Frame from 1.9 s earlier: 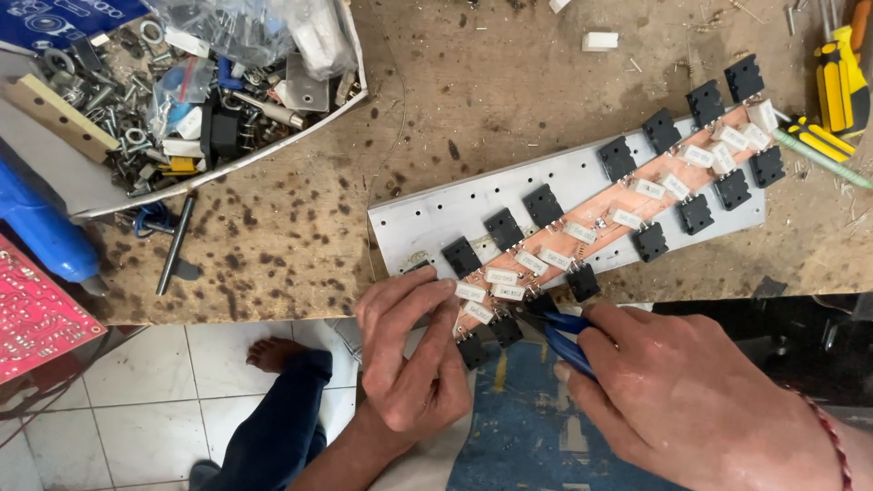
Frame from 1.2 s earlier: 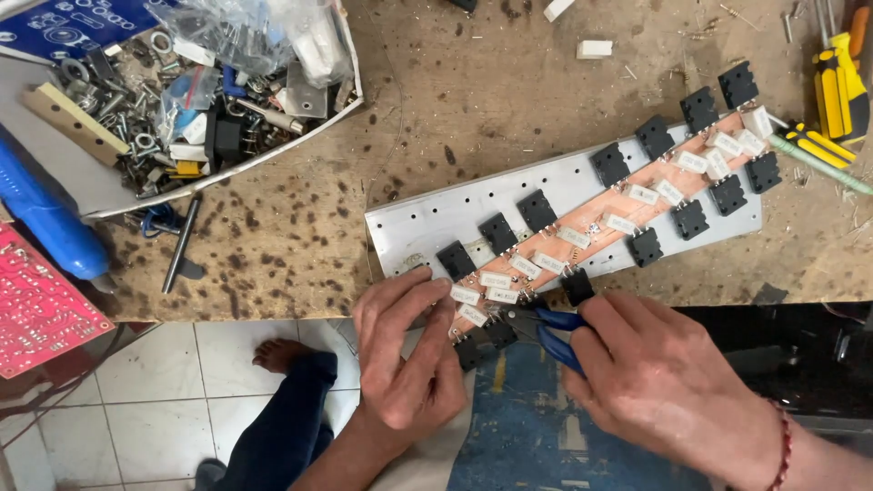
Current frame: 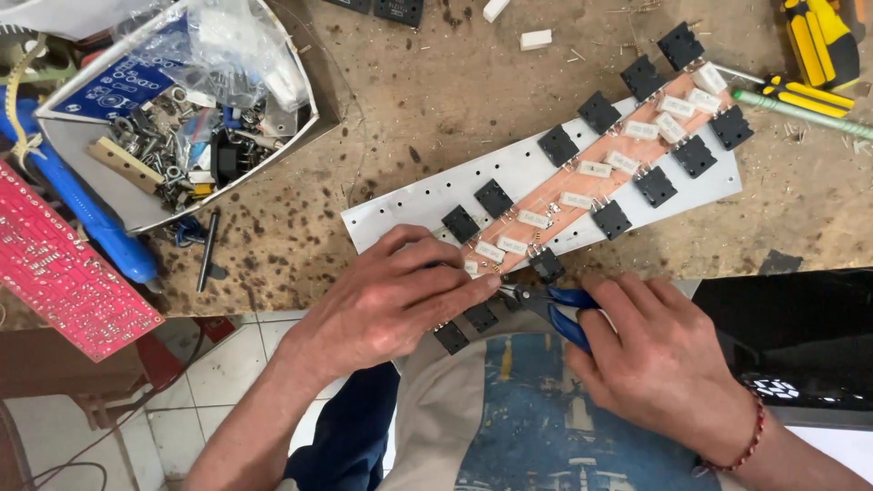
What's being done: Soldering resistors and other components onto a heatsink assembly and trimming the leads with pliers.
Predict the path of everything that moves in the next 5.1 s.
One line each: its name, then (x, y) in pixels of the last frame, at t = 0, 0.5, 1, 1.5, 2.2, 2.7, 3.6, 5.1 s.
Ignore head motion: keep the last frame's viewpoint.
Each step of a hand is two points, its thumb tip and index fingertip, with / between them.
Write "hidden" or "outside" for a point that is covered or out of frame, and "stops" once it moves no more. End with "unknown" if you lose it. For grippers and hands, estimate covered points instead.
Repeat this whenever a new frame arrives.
blue-handled cutting pliers: (557, 308) (733, 236) (727, 232) (723, 218) (737, 202) (652, 260) (451, 95) (451, 95)
copper circuit board with transistors and resistors: (573, 195) (582, 193) (579, 194) (583, 194) (553, 203) (545, 206) (504, 229) (547, 198)
thin solder wire: (349, 191) hidden hidden hidden hidden hidden (340, 168) (340, 168)
left hand: (471, 294)/(491, 278) (459, 279)/(454, 259) (459, 286)/(449, 267) (473, 306)/(460, 286) (440, 306)/(430, 280) (453, 319)/(456, 314) (433, 303)/(433, 308) (432, 276)/(426, 217)
right hand: (565, 334)/(594, 325) (711, 249)/(740, 254) (705, 240)/(738, 243) (697, 229)/(731, 238) (699, 213)/(726, 220) (618, 266)/(653, 278) (487, 206)/(488, 204) (456, 279)/(453, 285)

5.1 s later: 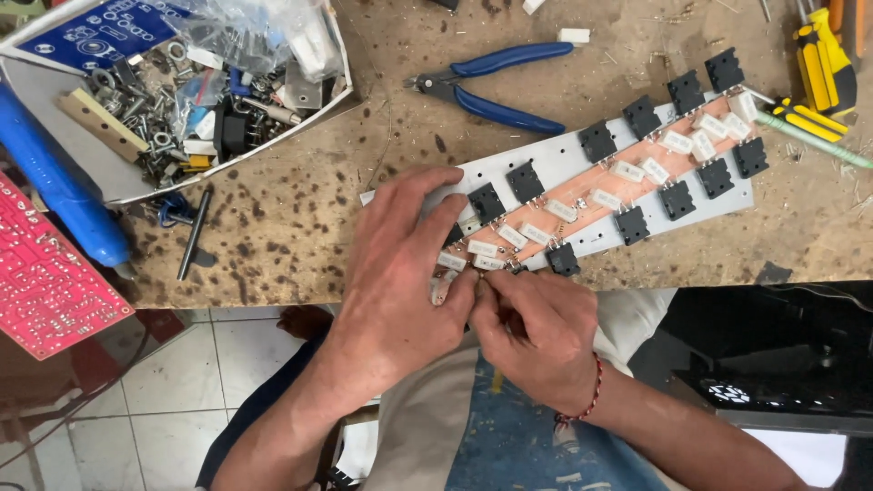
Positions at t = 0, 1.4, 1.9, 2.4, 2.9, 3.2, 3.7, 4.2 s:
copper circuit board with transistors and resistors: (593, 196) (568, 200) (580, 199) (559, 194) (565, 196) (579, 198) stops
left hand: (462, 272)/(463, 208) (456, 269)/(459, 220) (435, 273)/(437, 224) (435, 268)/(440, 223) (445, 268)/(457, 222) (441, 277)/(465, 221) (458, 253)/(470, 230) (448, 268)/(460, 229)
right hand: (487, 276)/(484, 282) (492, 277)/(483, 265) (479, 281)/(484, 278) (475, 282)/(473, 277) (485, 278)/(480, 282) (494, 281)/(483, 286) (492, 276)/(479, 278) (492, 278)/(486, 283)

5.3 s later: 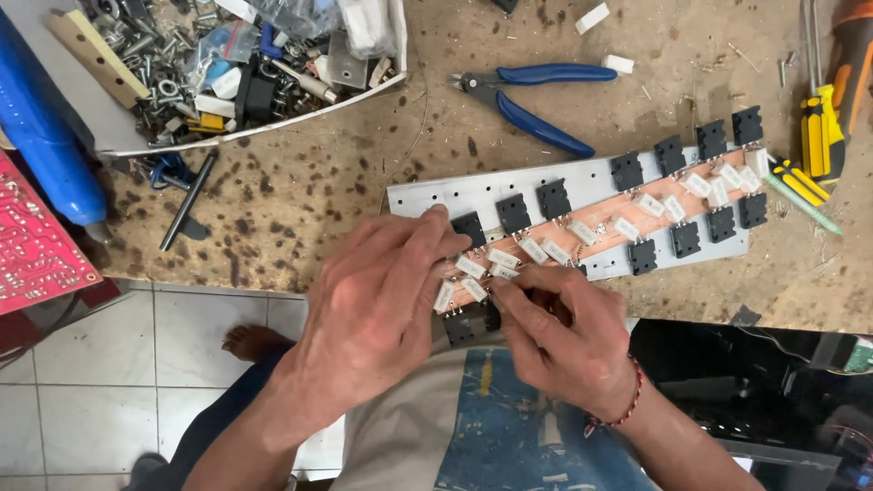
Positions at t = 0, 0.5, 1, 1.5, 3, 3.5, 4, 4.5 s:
blue-handled cutting pliers: (527, 98) (527, 98) (527, 98) (527, 98) (542, 365) (524, 365) (513, 362) (504, 357)
copper circuit board with transistors and resistors: (607, 222) (586, 227) (583, 226) (608, 212) (659, 228) (654, 231) (658, 229) (662, 232)
left hand: (444, 259)/(445, 214) (437, 249)/(437, 206) (438, 255)/(432, 210) (442, 256)/(442, 214) (504, 268)/(577, 195) (504, 273)/(565, 197) (509, 274)/(565, 200) (515, 280)/(565, 201)
right hand: (505, 294)/(497, 281) (503, 286)/(483, 283) (512, 289)/(496, 274) (516, 275)/(488, 275) (539, 413)/(523, 365) (517, 429)/(530, 388) (503, 429)/(519, 393) (486, 428)/(512, 412)

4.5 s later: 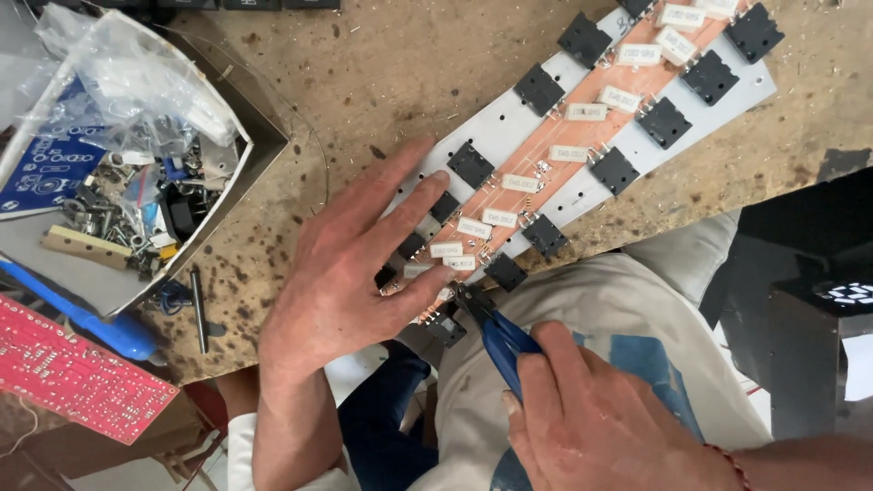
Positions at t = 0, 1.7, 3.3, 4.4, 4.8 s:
blue-handled cutting pliers: (502, 338) (758, 134) (783, 109) stops
thin solder wire: (325, 164) (325, 164) (323, 242) (307, 241) (311, 238)
left hand: (457, 267)/(440, 177) (422, 272)/(444, 187) (381, 317)/(334, 306) (408, 302)/(396, 270) (419, 308)/(405, 272)
right hand: (513, 413)/(531, 391) (811, 143)/(786, 117) unknown

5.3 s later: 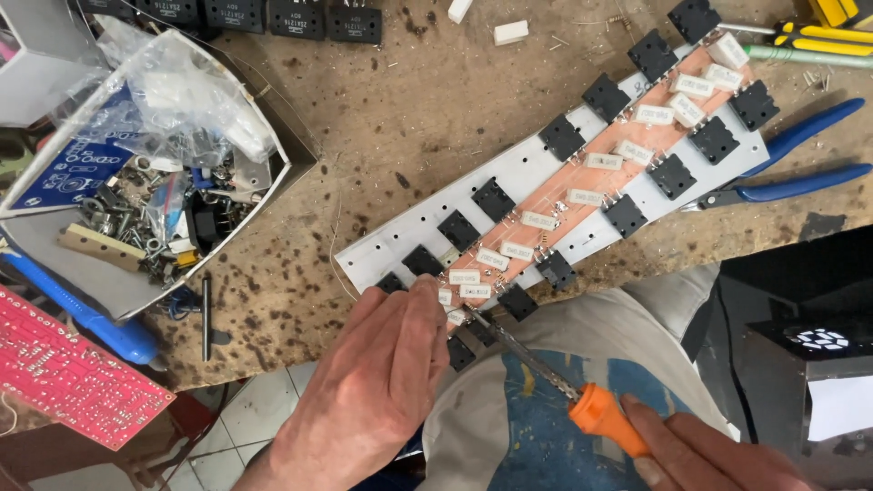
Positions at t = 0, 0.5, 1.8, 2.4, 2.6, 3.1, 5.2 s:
orange-handled soldering iron: (592, 406) (588, 410) (582, 411) (591, 416) (607, 415) (605, 417) hidden
thin solder wire: (331, 248) (334, 248) (344, 236) (327, 211) (326, 215) (338, 221) hidden
left hand: (443, 328)/(432, 285) (444, 325)/(435, 281) (452, 315)/(447, 279) (392, 284)/(367, 249) (373, 277)/(357, 239) (454, 299)/(471, 273) (371, 316)/(379, 279)

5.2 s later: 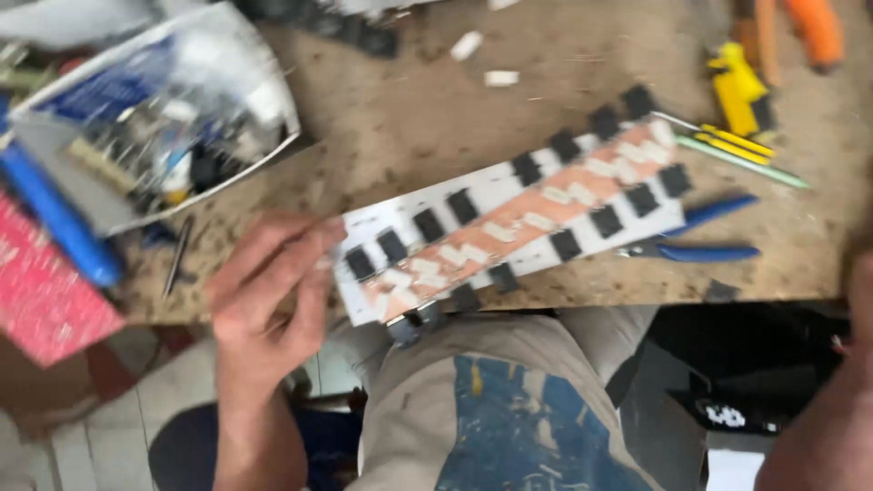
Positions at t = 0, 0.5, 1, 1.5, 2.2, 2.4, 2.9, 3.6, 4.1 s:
copper circuit board with transistors and resistors: (529, 221) (529, 221) (529, 221) (490, 220) (491, 228) (490, 230) (504, 225) (509, 217) (511, 192)
thin solder wire: hidden (255, 243) (236, 241) (228, 232) (221, 213) (226, 207) (241, 213) (268, 232) (275, 199)
left hand: (324, 257)/(339, 230) (270, 291)/(283, 270) (252, 283)/(254, 263) (239, 278)/(246, 259) (242, 253)/(245, 257) (239, 259)/(249, 254) (249, 267)/(262, 246) (308, 315)/(285, 287) (307, 289)/(292, 261)

